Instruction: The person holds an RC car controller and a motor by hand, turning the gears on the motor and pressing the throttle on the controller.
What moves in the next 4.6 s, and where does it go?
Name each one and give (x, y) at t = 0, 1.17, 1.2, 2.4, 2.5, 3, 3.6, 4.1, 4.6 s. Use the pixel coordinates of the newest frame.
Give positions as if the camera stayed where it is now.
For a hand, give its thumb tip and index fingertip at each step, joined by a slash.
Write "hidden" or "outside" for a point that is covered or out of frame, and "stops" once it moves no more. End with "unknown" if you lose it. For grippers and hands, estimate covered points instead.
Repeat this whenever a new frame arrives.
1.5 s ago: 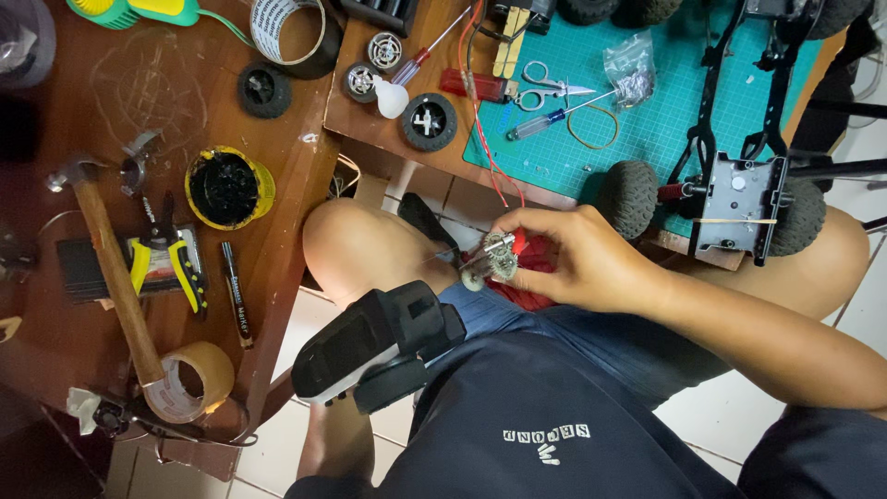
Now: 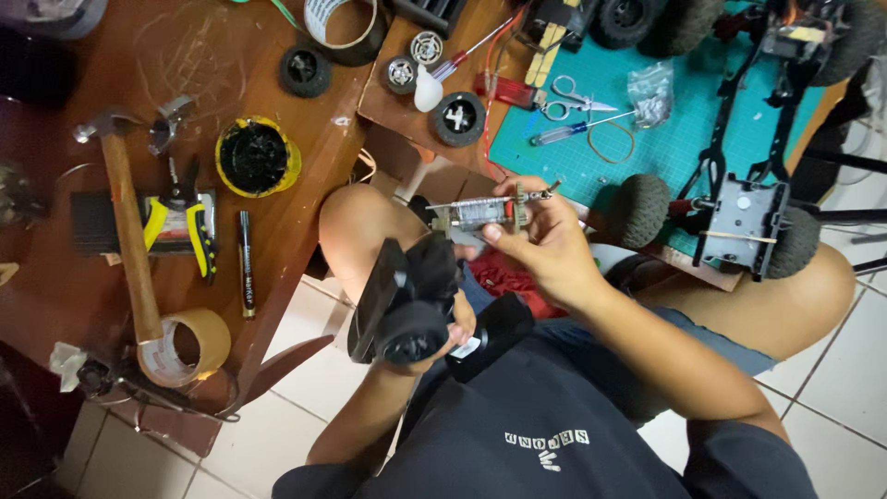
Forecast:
black RC car controller: (416, 312) (133, 353) (130, 347) (172, 259) (174, 257) (171, 244) stops
small motor with gearbox: (488, 213) (504, 197) (503, 197) (473, 206) (471, 206) (440, 213) (449, 185) (464, 170) (431, 182)
left hand: (467, 331)/(464, 276) (227, 314)/(220, 303) (224, 314)/(219, 304) (230, 245)/(180, 230) (247, 265)/(188, 254) (429, 252)/(391, 198) (457, 205)/(439, 155) (459, 190)/(443, 132) (445, 203)/(427, 163)
right hand: (489, 233)/(499, 195) (506, 217)/(512, 182) (506, 217)/(512, 182) (479, 223)/(482, 185) (477, 223)/(479, 184) (447, 241)/(447, 191) (569, 186)/(586, 146) (536, 203)/(535, 165) (515, 212)/(506, 213)

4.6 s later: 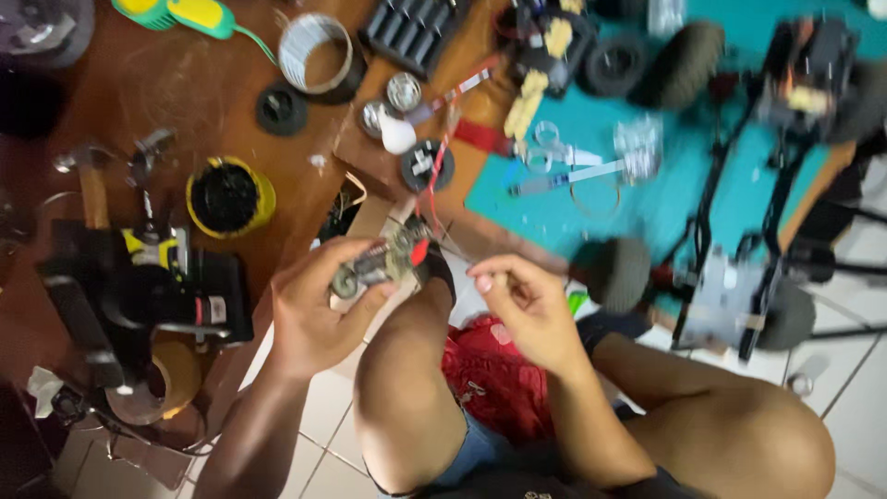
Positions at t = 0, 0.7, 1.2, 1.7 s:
small motor with gearbox: (381, 261) (409, 257) (414, 313) (410, 304)
left hand: (395, 281)/(377, 243) (422, 279)/(410, 248) (427, 322)/(418, 290) (427, 315)/(416, 282)
right hand: (480, 283)/(472, 282) (466, 297)/(465, 286) (461, 329)/(458, 322) (451, 323)/(445, 319)

